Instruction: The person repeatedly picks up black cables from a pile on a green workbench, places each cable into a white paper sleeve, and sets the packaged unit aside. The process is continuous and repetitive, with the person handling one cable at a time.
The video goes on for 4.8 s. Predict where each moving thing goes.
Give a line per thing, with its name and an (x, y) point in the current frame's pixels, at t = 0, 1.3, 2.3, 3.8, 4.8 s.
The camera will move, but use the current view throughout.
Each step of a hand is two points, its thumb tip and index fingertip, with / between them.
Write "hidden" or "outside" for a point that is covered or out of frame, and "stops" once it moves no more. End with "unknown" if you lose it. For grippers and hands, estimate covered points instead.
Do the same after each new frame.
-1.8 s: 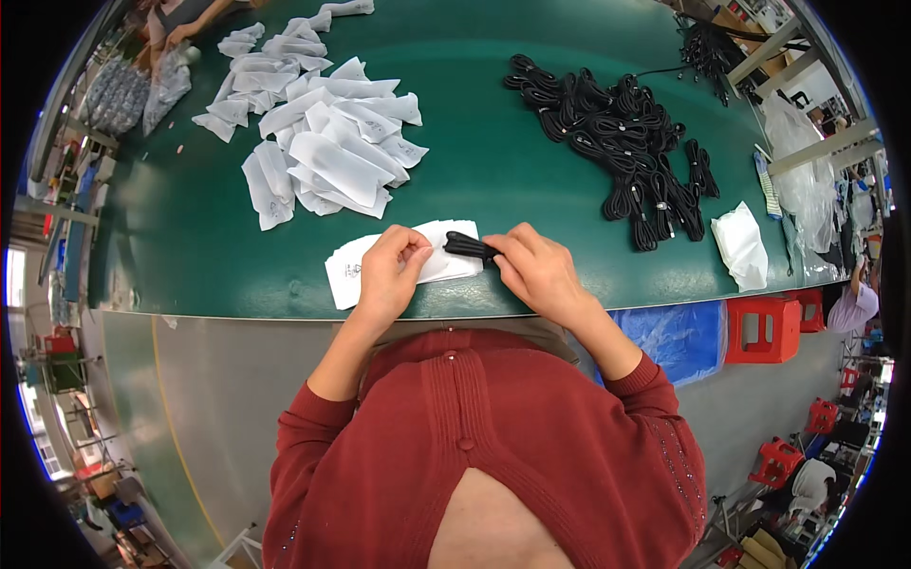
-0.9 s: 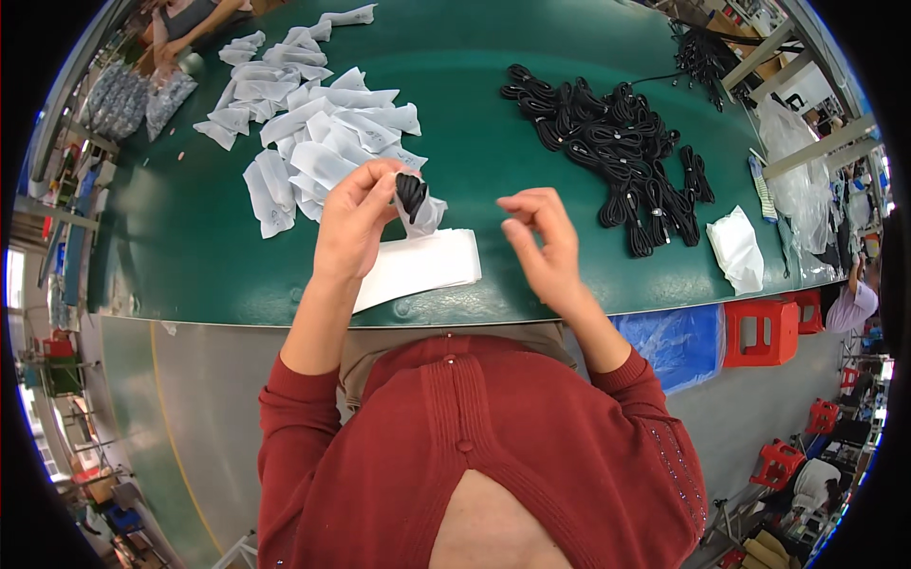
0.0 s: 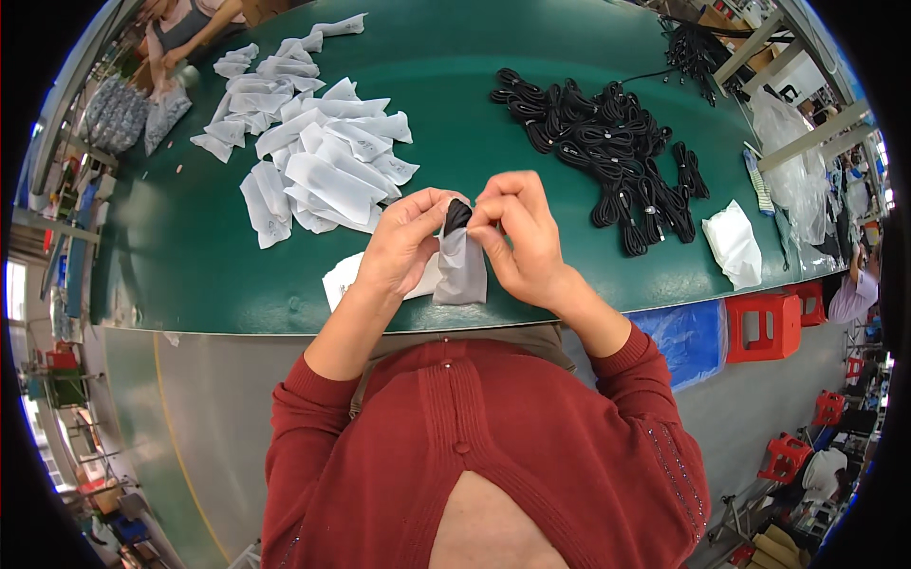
white paper sleeve: (460, 265) (330, 185) (330, 185) hidden hidden
coiled black cable: hidden (480, 237) (472, 275) hidden hidden
white paper sleeve: hidden (422, 269) (419, 279) (306, 160) (306, 160)
coiled black cable: hidden (600, 231) (600, 231) (563, 220) (475, 291)
white paper sleeve: hidden hidden hidden (422, 268) (440, 290)
left hand: (440, 197)/(458, 204) (425, 270)/(420, 265) (425, 273)/(422, 269) (425, 270)/(420, 258) (445, 292)/(444, 286)
right hand: (473, 224)/(480, 220) (497, 255)/(490, 223) (486, 283)/(474, 261) (567, 233)/(575, 207) (474, 248)/(479, 264)

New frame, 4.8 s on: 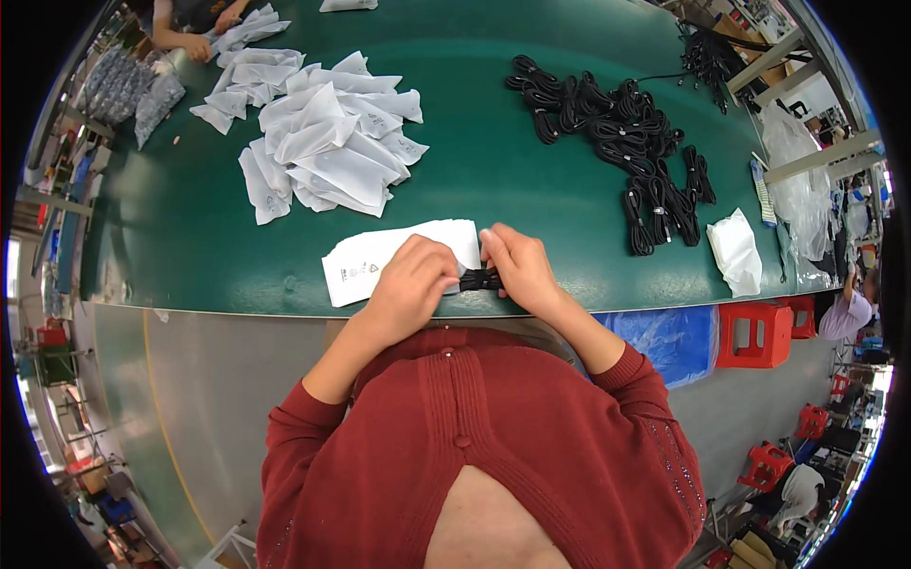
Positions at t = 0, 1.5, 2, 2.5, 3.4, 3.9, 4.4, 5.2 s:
white paper sleeve: (444, 276) (471, 163) (457, 157) hidden hidden hidden hidden hidden
pile of white sleeved cables: (333, 142) (333, 142) (333, 142) (323, 135) (288, 56) (300, 36) (286, 44) (286, 44)
white paper sleeve: hidden (400, 261) (400, 261) (400, 261) (400, 261) (400, 261) (400, 261) (421, 253)
left hand: (449, 279)/(449, 273) (268, 153)/(261, 155) (277, 131)/(276, 137) (284, 101)/(258, 72) (301, 98)/(277, 73) (294, 79)/(274, 60) (292, 126)/(274, 100) (425, 253)/(421, 238)
right hand: (481, 235)/(484, 251) (476, 152)/(487, 151) (467, 145)/(479, 142) (362, 129)/(356, 68) (320, 105)/(339, 47) (329, 82)/(349, 32) (443, 116)/(445, 75) (540, 127)/(548, 109)

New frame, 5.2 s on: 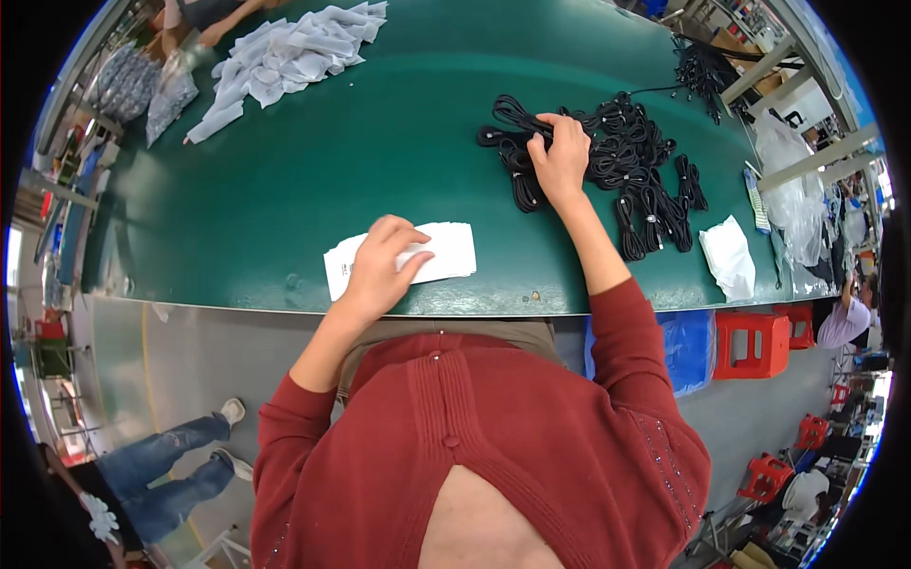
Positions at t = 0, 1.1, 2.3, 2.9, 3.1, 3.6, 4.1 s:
coiled black cable: (524, 119) (493, 274) (430, 218) hidden hidden hidden hidden
white paper sleeve: (420, 253) (403, 264) (398, 250) (435, 209) (435, 214) (376, 176) (354, 135)
left hand: (423, 253)/(421, 238) (465, 277)/(464, 270) (413, 191)/(419, 196) (464, 227)/(460, 198) (457, 235)/(455, 221) (397, 197)/(392, 196) (375, 155)/(359, 148)
right hand: (536, 137)/(543, 120) (495, 267)/(491, 265) (434, 230)/(419, 203) (458, 189)/(462, 179) (465, 177)/(478, 177) (491, 139)/(495, 154) (528, 153)/(545, 145)

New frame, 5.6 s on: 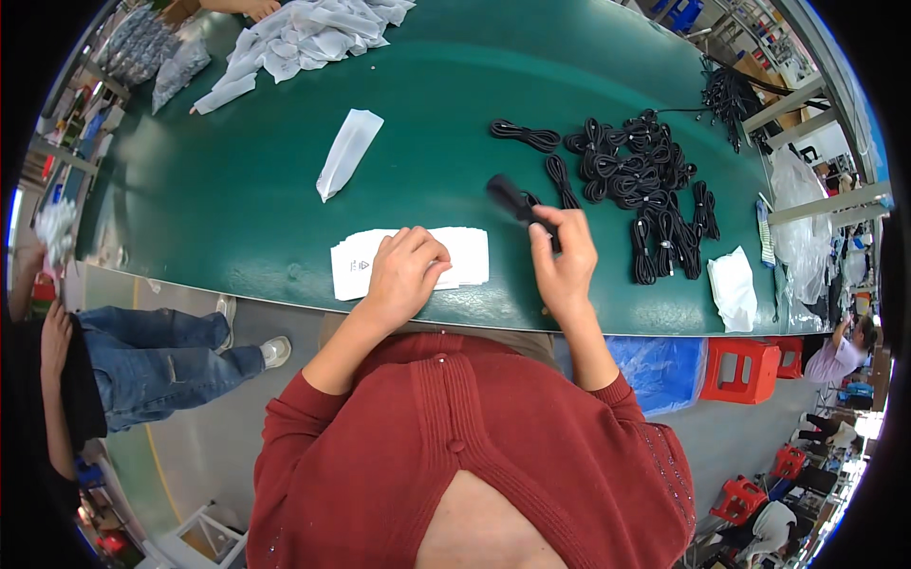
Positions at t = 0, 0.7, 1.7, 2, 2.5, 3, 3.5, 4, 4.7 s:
coiled black cable: (520, 208) (490, 270) hidden hidden hidden hidden hidden hidden hidden
white paper sleeve: (427, 259) (428, 266) (358, 130) (367, 142) stops
coiled black cable: hidden (548, 224) (541, 220) (507, 233) (497, 250) (491, 279) (488, 266) (491, 227) hidden
white paper sleeve: hidden hidden (417, 259) (422, 258) (424, 260) (429, 265) (437, 264) (449, 245) (385, 121)
left hand: (446, 265)/(440, 258) (437, 258)/(433, 256) (387, 178)/(382, 162) (448, 257)/(444, 251) (448, 257)/(443, 252) (443, 261)/(439, 258) (448, 256)/(443, 254) (454, 219)/(447, 220) (383, 164)/(381, 145)
right hand: (536, 226)/(541, 211) (501, 270)/(499, 259) (551, 239)/(562, 217) (530, 244)/(524, 231) (508, 263)/(505, 240) (500, 272)/(484, 271) (486, 272)/(495, 248) (496, 240)/(523, 208) (561, 206)/(577, 184)

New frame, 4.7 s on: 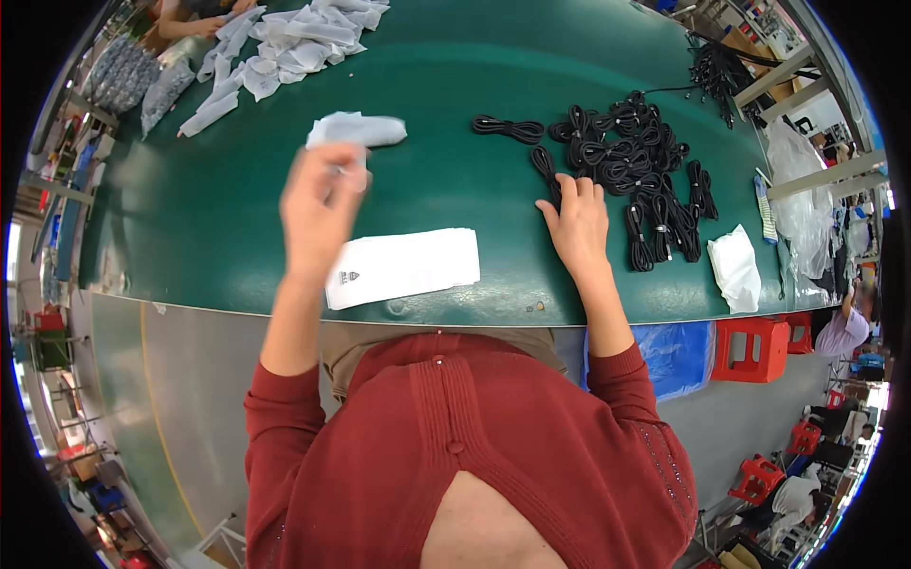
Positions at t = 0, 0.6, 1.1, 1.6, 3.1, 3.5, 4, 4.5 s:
white paper sleeve: (357, 131) (351, 101) stops
coiled black cable: (548, 175) (483, 253) (474, 271) (436, 227) hidden hidden hidden hidden
white paper sleeve: (404, 266) (422, 264) (429, 270) (411, 232) (358, 138) stops
coiled black cable: (508, 128) (508, 128) (508, 128) (508, 128) (479, 279) (412, 226) hidden hidden
white paper sleeve: hidden hidden hidden hidden (433, 278) (396, 211) (407, 133) (407, 133)
coiled black cable: (638, 238) (638, 238) (638, 238) (638, 238) (638, 238) (638, 238) (633, 239) (583, 228)
left hand: (361, 174)/(357, 155) (428, 259)/(425, 256) (434, 264)/(430, 261) (404, 206)/(402, 205) (438, 273)/(436, 266) (386, 208)/(389, 192) (377, 205)/(368, 180) (409, 259)/(406, 251)
right hand: (549, 197)/(563, 173) (509, 264)/(499, 248) (475, 276)/(467, 258) (434, 249)/(444, 215) (475, 279)/(466, 266) (424, 257)/(435, 229) (587, 226)/(602, 218) (565, 240)/(578, 219)

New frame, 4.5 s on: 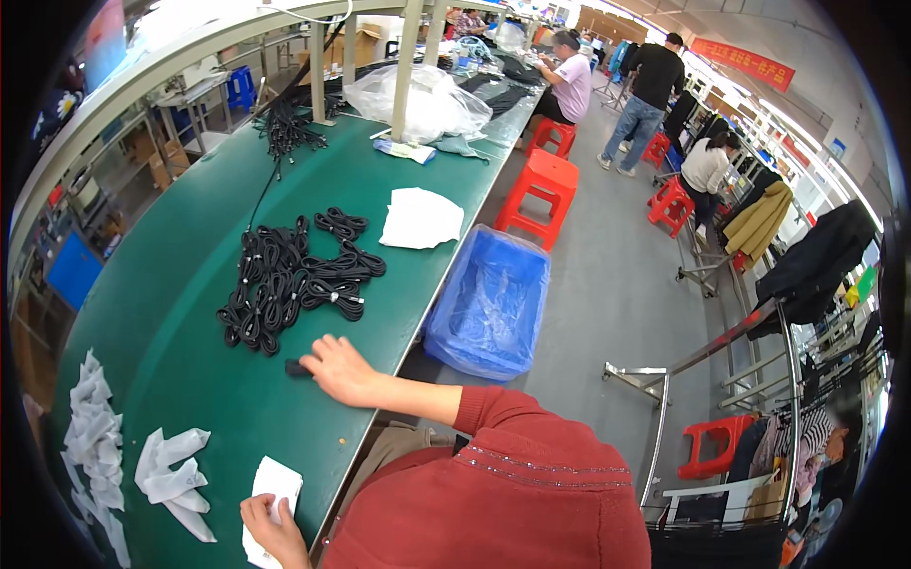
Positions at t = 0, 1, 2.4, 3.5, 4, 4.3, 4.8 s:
coiled black cable: (303, 368) (272, 468) hidden hidden hidden hidden hidden
white paper sleeve: (273, 505) (286, 502) (165, 481) (186, 493) stops
coiled black cable: hidden hidden (334, 290) (281, 461) (297, 477) (320, 476) (297, 483)
left hand: (279, 505)/(271, 504) (279, 501)/(275, 503) (138, 478)/(138, 467) (286, 495)/(280, 497) (279, 500)/(277, 501) (289, 505)/(283, 507) (279, 507)/(274, 509)
right hand: (317, 379)/(305, 360) (295, 463)/(265, 452) (331, 318)/(324, 280) (293, 464)/(273, 451) (316, 474)/(290, 468) (318, 473)/(315, 477) (308, 476)/(285, 480)

